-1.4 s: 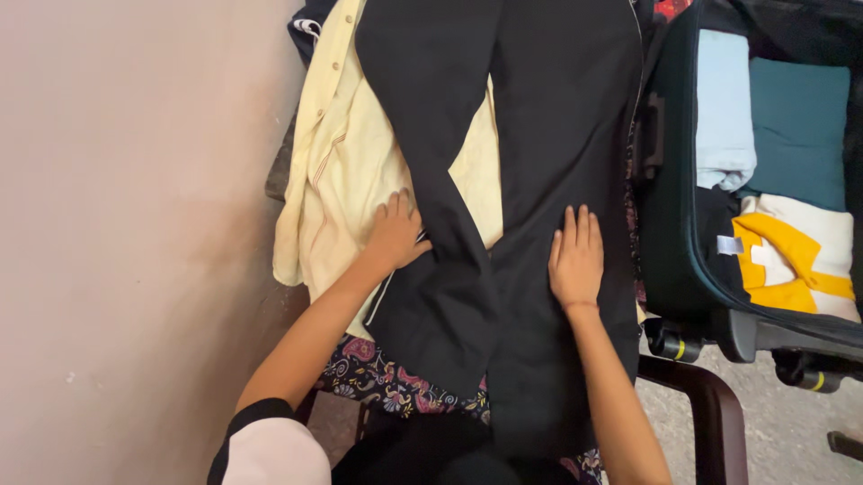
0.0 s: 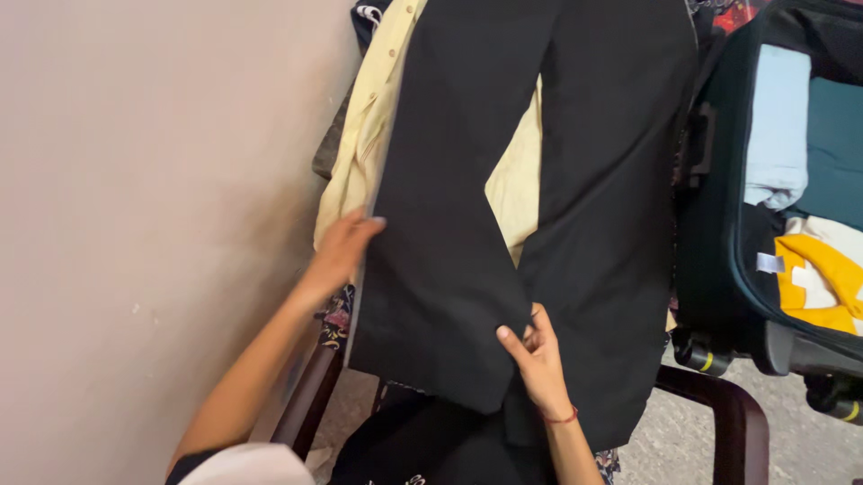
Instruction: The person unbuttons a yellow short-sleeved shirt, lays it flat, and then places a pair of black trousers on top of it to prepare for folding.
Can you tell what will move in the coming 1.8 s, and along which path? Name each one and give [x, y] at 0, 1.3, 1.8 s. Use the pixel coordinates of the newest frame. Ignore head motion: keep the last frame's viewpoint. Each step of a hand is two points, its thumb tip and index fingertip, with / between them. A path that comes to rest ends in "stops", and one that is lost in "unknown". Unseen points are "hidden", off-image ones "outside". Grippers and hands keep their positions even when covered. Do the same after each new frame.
black trousers: [546, 182] [554, 213] [551, 210]
left hand: [378, 220]/[382, 222] [518, 276]/[512, 260] [562, 221]/[539, 234]
right hand: [498, 327]/[505, 305] [622, 372]/[667, 349] [642, 376]/[667, 363]

